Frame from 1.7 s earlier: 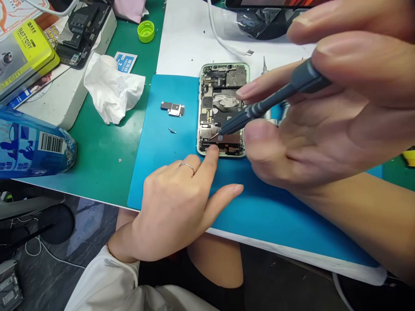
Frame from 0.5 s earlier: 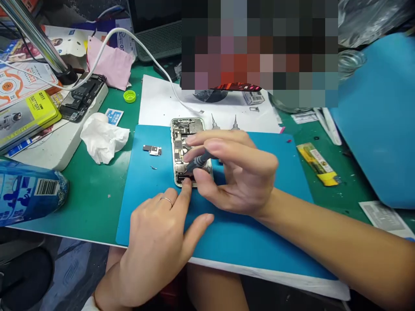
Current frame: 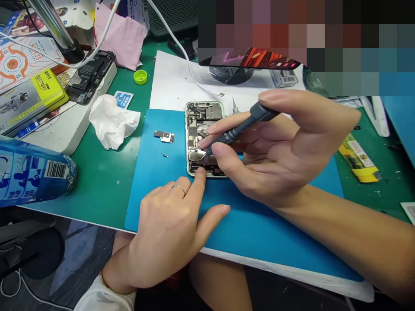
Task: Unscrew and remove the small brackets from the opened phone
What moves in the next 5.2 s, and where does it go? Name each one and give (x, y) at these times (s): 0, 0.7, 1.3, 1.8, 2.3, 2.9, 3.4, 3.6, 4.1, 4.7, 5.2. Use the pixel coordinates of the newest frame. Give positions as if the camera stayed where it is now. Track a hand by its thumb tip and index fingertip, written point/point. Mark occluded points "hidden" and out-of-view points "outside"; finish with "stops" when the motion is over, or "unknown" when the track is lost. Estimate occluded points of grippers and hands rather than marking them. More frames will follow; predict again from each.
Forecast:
dark grey precision screwdriver: (239, 130) (247, 131) (254, 132) (245, 127) (242, 118) (248, 115) (261, 111) (251, 112) (250, 112) (253, 113) (249, 116)
left hand: (228, 203)/(203, 170) (221, 203)/(210, 170) (213, 207)/(198, 170) (178, 190)/(170, 170) (212, 205)/(210, 174) (218, 200)/(209, 164) (218, 200)/(205, 162) (219, 200)/(207, 160) (221, 200)/(204, 159) (223, 200)/(201, 159) (172, 185)/(154, 153)

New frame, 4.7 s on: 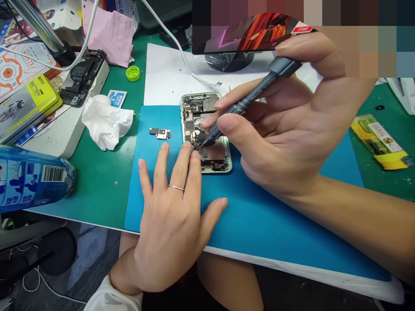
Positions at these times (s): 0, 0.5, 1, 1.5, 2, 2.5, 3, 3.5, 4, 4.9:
dark grey precision screwdriver: (248, 101) (244, 105) (244, 105) (234, 113) (228, 128) (227, 126) (226, 126) (226, 126) (228, 125) (218, 129)
left hand: (225, 197)/(200, 155) (170, 184)/(151, 152) (169, 182)/(151, 154) (163, 178)/(150, 153) (222, 204)/(206, 167) (222, 200)/(203, 164) (220, 199)/(202, 165) (222, 201)/(202, 165) stops
right hand: (214, 124)/(283, 40) (210, 129)/(264, 58) (206, 134)/(266, 57) unknown

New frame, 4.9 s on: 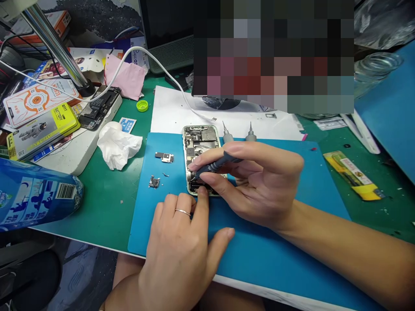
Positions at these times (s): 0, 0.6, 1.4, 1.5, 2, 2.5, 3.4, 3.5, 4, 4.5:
dark grey precision screwdriver: (217, 163) (201, 172) (206, 165) (206, 165) (204, 166) (206, 167) (205, 166) (206, 167) (203, 164) (203, 168)
left hand: (226, 225)/(204, 190) (228, 228)/(204, 204) (224, 224)/(204, 205) (222, 222)/(204, 206) (218, 223)/(205, 210) (216, 222)/(206, 202) (227, 225)/(205, 195) (227, 225)/(205, 199) (224, 225)/(205, 204) (225, 225)/(206, 207)
right hand: (202, 178)/(220, 146) (197, 183)/(210, 159) (196, 175)/(214, 151) (200, 174)/(215, 151) (199, 176)/(209, 155) (194, 177)/(211, 154) (205, 173)/(217, 150) (199, 177)/(218, 151) (199, 174)/(211, 146) (194, 181)/(211, 154)

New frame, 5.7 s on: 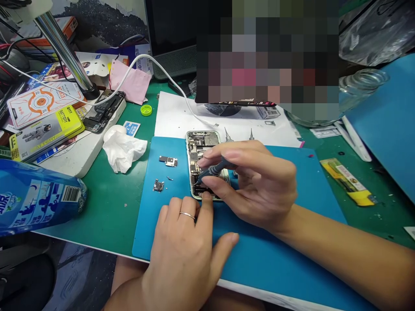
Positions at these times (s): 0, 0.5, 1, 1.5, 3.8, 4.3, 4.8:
dark grey precision screwdriver: (215, 169) (225, 164) (235, 163) (241, 158) (254, 172) (238, 182) (223, 192)
left hand: (234, 230)/(209, 200) (232, 231)/(211, 194) (226, 226)/(204, 187) (222, 229)/(203, 192) (239, 237)/(212, 195) (241, 241)/(215, 214) (241, 241)/(215, 221)
right hand: (204, 180)/(232, 156) (211, 176)/(246, 146) (220, 176)/(266, 139) (227, 168)/(275, 133) (232, 180)/(227, 168) unknown

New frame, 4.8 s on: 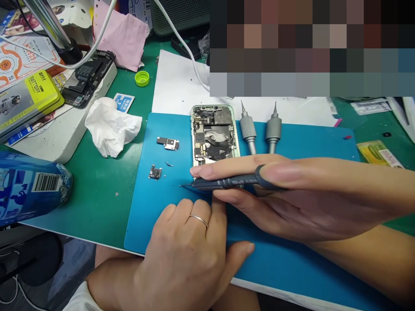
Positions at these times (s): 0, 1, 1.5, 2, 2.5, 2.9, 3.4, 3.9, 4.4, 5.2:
dark grey precision screwdriver: (233, 182) (258, 163) (276, 149) (284, 152) (303, 150) (286, 148) (272, 156) (256, 168) (257, 170) (264, 170)
left hand: (247, 236)/(217, 212) (244, 232)/(221, 186) (240, 226)/(214, 178) (245, 228)/(214, 179) (244, 228)/(214, 177) (240, 227)/(215, 183) (235, 232)/(212, 185) stops

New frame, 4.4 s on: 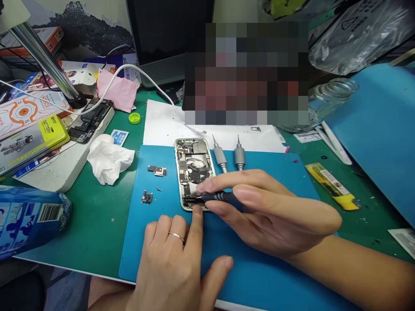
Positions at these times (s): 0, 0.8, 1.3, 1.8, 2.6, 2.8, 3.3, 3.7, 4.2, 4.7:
dark grey precision screwdriver: (222, 197) (221, 198) (217, 194) (217, 196) (217, 192) (215, 196) (220, 190) stops
right hand: (209, 200)/(209, 197) (211, 199)/(226, 179) (208, 199)/(220, 182) (212, 198)/(218, 196) (213, 198)/(216, 183) (209, 200)/(216, 188) (208, 197)/(222, 178) (211, 195)/(225, 173) (211, 198)/(234, 176) (204, 197)/(234, 174)

